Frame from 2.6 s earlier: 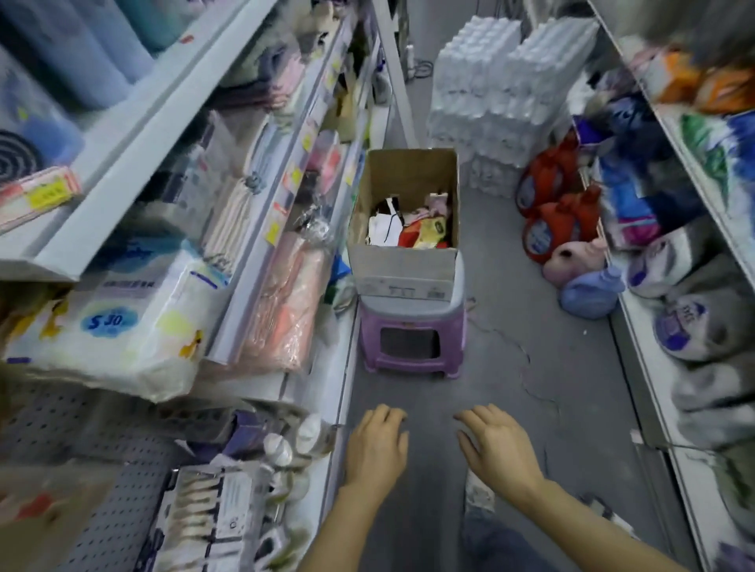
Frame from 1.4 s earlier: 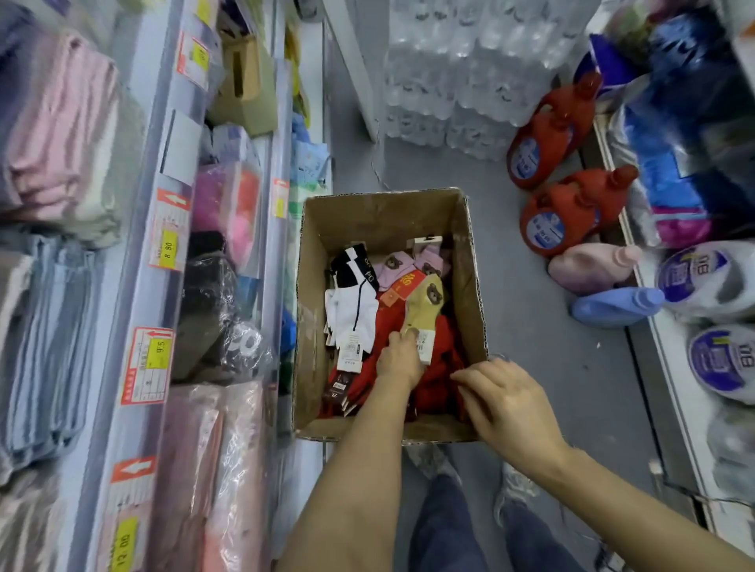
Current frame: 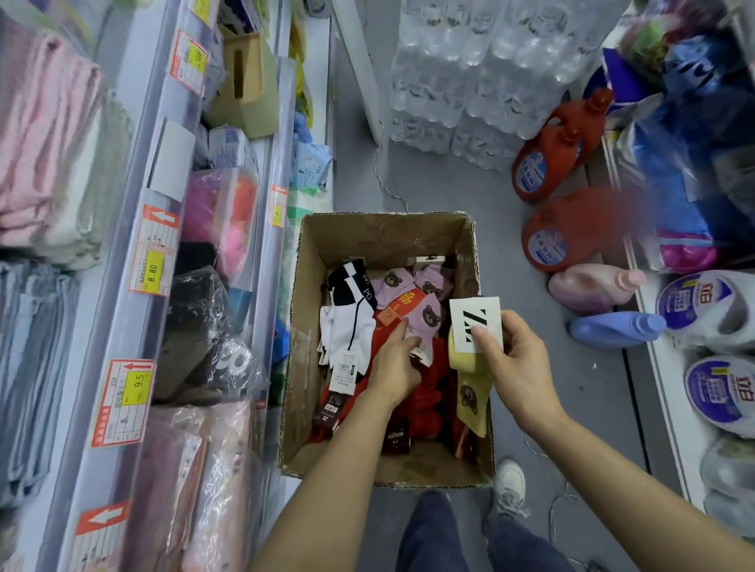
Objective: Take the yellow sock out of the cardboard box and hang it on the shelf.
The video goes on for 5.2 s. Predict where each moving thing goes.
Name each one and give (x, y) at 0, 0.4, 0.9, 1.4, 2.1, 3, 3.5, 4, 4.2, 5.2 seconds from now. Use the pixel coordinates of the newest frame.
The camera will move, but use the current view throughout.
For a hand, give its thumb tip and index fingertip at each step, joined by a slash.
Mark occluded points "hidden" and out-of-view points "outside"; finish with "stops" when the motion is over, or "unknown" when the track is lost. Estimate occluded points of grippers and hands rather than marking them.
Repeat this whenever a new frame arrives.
yellow bear socks: (472, 368) (466, 359) (466, 472) outside hidden hidden hidden hidden hidden hidden
pink bear socks: (425, 322) (398, 339) (330, 453) outside hidden hidden hidden hidden hidden hidden
left hand: (406, 372)/(419, 340) (388, 325)/(383, 318) (316, 532)/(246, 538) unknown
right hand: (476, 325)/(474, 321) (460, 320)/(458, 296) (432, 427)/(416, 361) outside unknown

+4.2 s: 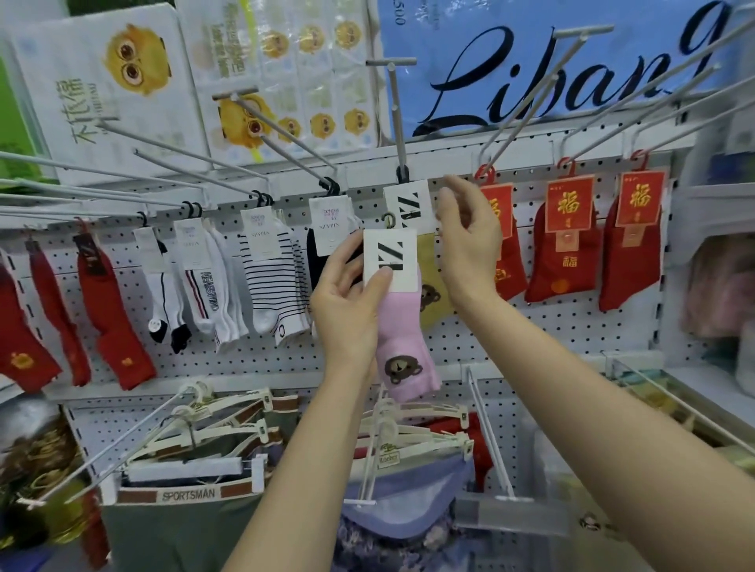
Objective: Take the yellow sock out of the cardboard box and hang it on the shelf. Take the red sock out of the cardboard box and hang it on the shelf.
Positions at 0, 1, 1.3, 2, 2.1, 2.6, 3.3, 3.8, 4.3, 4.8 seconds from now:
pink bear socks: (399, 318) (409, 259) (410, 259) (410, 260) (410, 260) (410, 260) hidden hidden hidden hidden
left hand: (388, 274)/(360, 235) (402, 140)/(399, 137) (398, 172)/(389, 153) (411, 445)/(399, 421) (410, 518)/(399, 491) outside unknown
right hand: (443, 192)/(444, 178) (405, 192)/(419, 177) (429, 190)/(438, 179) (543, 436)/(540, 406) (560, 503)/(560, 470) outside unknown

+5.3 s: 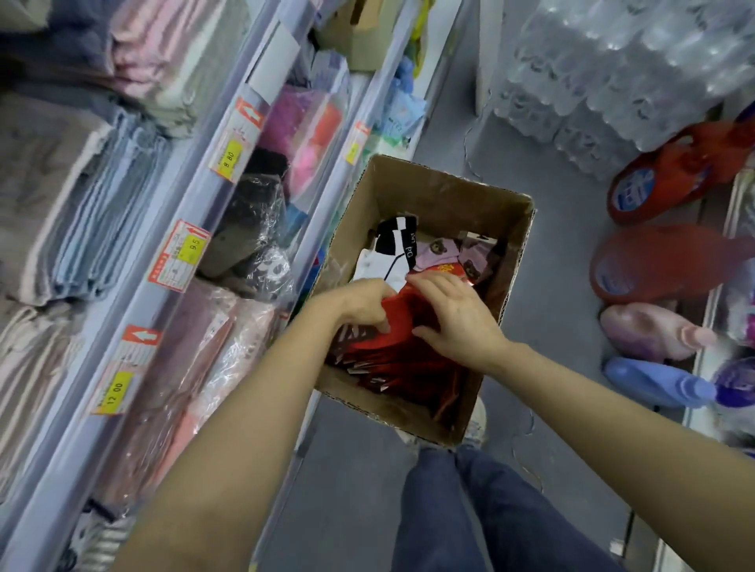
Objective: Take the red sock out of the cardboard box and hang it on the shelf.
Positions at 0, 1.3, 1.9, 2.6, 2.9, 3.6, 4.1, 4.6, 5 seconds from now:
red socks with gray tag: (395, 321) (459, 260) (428, 209) (239, 190) hidden hidden hidden hidden hidden
red socks with gray tag: hidden (391, 326) (374, 315) (84, 332) hidden hidden hidden hidden hidden
left hand: (389, 330)/(395, 320) (372, 378)/(369, 356) (345, 302)/(345, 272) outside unknown
right hand: (418, 334)/(411, 282) (471, 233)/(465, 218) (432, 203)/(429, 177) (195, 48)/(147, 15) unknown

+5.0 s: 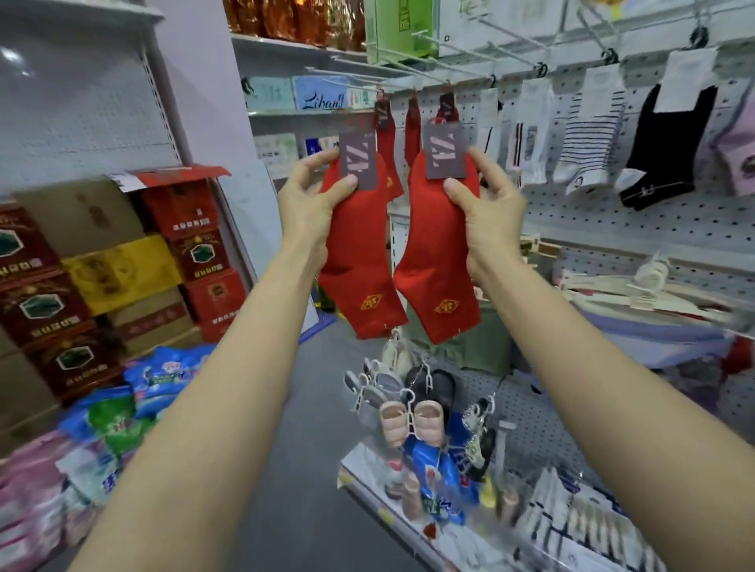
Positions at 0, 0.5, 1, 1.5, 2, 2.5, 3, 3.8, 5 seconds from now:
red socks with gray tag: (436, 236) (420, 250) (411, 225) (375, 160) (388, 145) (402, 152) (387, 156) hidden hidden
red socks with gray tag: (359, 238) (359, 256) (364, 221) (353, 201) (360, 191) (379, 182) (389, 172) (389, 150) (374, 147)
left hand: (358, 185)/(340, 161) (354, 210)/(344, 192) (358, 179)/(350, 164) (347, 164)/(344, 150) (353, 156)/(351, 142) (372, 144)/(369, 129) (378, 134)/(371, 120) (358, 79)/(358, 74) (354, 187)/(358, 175)
right hand: (445, 190)/(467, 158) (425, 210)/(444, 186) (420, 181)/(433, 169) (383, 127)/(394, 113) (400, 117)/(400, 100) (403, 116)/(409, 101) (390, 124)/(395, 111) (396, 109)/(400, 91) (363, 183)/(373, 177)

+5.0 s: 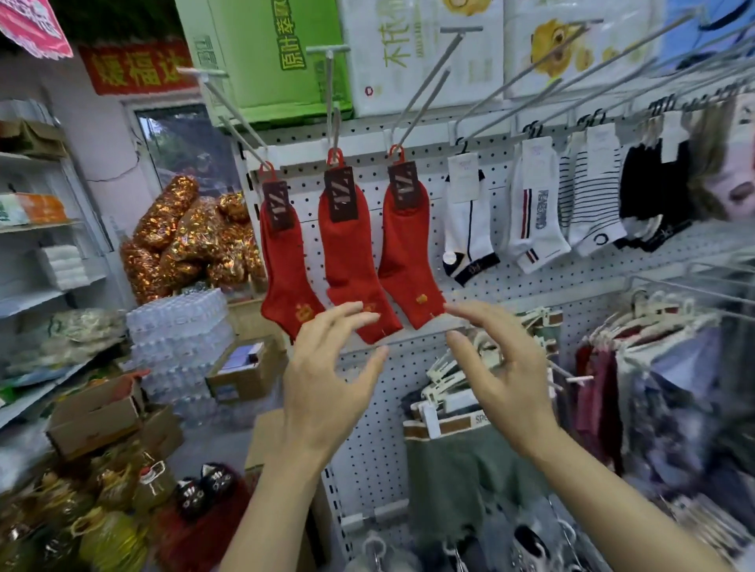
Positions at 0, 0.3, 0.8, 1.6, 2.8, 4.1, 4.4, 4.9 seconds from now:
left hand: (385, 346)/(377, 316) (496, 472)/(490, 437) outside outside outside outside outside outside
right hand: (455, 328)/(449, 307) (566, 482)/(549, 452) outside outside outside outside outside outside

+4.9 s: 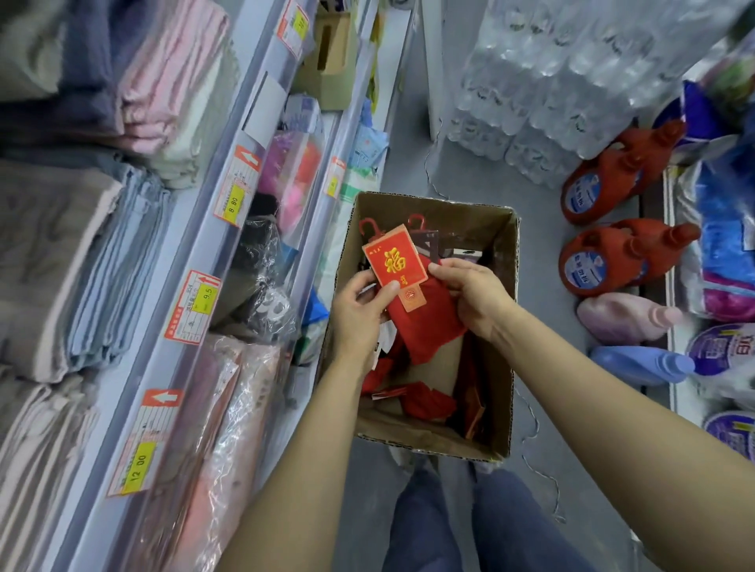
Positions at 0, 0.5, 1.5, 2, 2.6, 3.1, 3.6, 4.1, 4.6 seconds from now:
red socks with red and gold tag: (415, 301) (349, 354) (322, 419) (343, 337) (349, 320) (353, 322) (309, 365) outside hidden
red socks with gray tag: (432, 254) (432, 278) (432, 325) (439, 355) (436, 389) (436, 389) (436, 389) hidden hidden
red socks with red and gold tag: (440, 301) (440, 301) (440, 301) (440, 301) (416, 317) (417, 299) (420, 287) outside hidden
left hand: (396, 285)/(390, 276) (307, 332)/(304, 326) (267, 397)/(248, 375) (306, 317)/(298, 306) (317, 304)/(308, 291) (324, 309)/(309, 296) (287, 352)/(249, 321) outside unknown
right hand: (426, 270)/(425, 270) (447, 226)/(451, 241) (428, 285)/(416, 260) (421, 344)/(421, 341) (430, 302)/(438, 291) (430, 283)/(441, 277) (445, 235)/(446, 239) (282, 537)/(281, 423) unknown

